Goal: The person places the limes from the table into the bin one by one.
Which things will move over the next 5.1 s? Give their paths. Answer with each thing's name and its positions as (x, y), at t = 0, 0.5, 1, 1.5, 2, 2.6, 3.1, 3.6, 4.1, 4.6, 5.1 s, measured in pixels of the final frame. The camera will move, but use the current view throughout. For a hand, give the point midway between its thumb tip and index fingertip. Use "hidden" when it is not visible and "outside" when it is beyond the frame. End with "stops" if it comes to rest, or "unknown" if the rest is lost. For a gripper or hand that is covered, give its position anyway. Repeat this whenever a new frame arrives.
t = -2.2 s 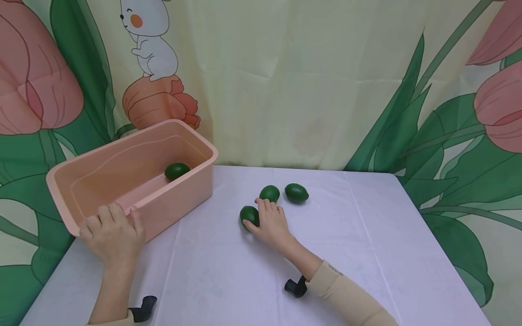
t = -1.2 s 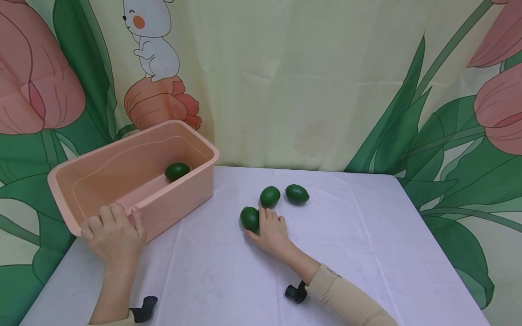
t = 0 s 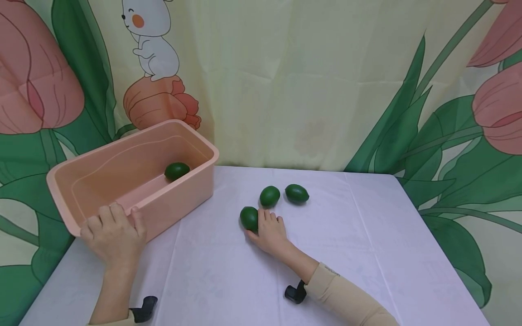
green lime: (250, 218) (250, 218) (249, 218) (248, 216) (249, 211) (248, 202) (245, 195) (238, 187) (227, 181) (218, 176) (208, 167)
right hand: (255, 223) (255, 224) (254, 223) (254, 220) (254, 215) (253, 206) (250, 200) (243, 193) (233, 186) (223, 180) (213, 170)

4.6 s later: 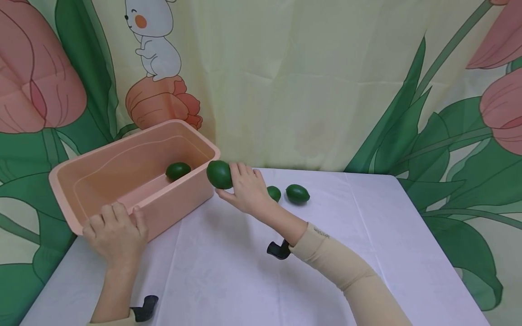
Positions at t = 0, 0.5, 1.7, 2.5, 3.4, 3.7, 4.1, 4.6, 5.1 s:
green lime: (220, 175) (210, 166) (188, 150) (184, 151) hidden hidden hidden hidden hidden
right hand: (225, 179) (215, 169) (192, 153) (187, 153) (188, 154) (189, 153) (192, 154) (200, 154) (215, 155)

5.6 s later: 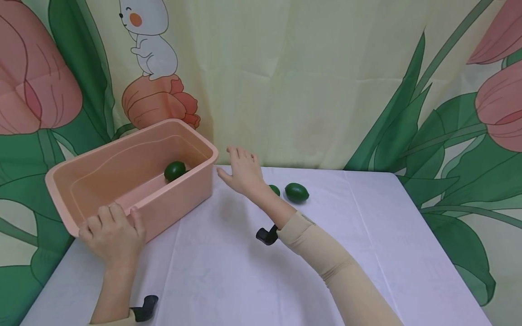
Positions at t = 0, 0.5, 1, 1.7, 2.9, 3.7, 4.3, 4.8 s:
right hand: (225, 159) (237, 165) (248, 171) (264, 179) (291, 188) (302, 192) stops

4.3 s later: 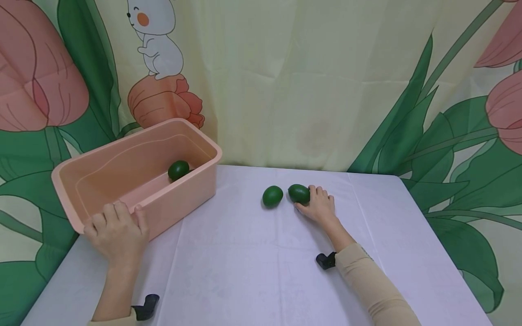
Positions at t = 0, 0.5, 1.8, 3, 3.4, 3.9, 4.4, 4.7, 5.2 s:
green lime: (300, 194) (300, 193) (299, 191) (286, 177) (279, 173) (270, 165) (261, 160) (254, 159) (241, 157)
right hand: (306, 196) (305, 197) (305, 196) (292, 182) (285, 179) (277, 171) (268, 166) (261, 164) (248, 163)

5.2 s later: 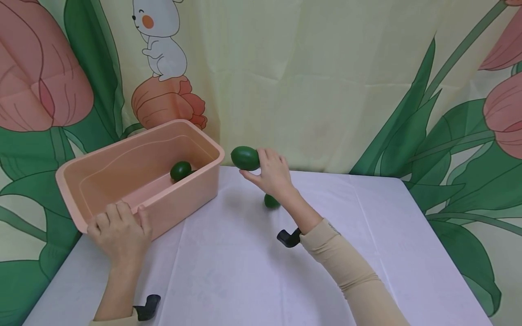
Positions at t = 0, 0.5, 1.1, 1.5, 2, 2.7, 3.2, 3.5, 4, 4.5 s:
green lime: (245, 158) (231, 157) (216, 158) (206, 161) (189, 157) (167, 160) (158, 165) (155, 166) (152, 167) (128, 190)
right hand: (251, 164) (238, 163) (223, 163) (213, 165) (199, 162) (179, 166) (169, 170) (167, 172) (165, 175) (164, 176)

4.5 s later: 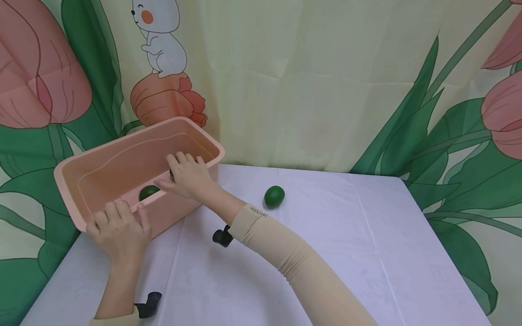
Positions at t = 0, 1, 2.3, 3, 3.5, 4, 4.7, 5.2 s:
right hand: (164, 175) (175, 169) (220, 175) (242, 179) (255, 182) (266, 185) (274, 191) (278, 195)

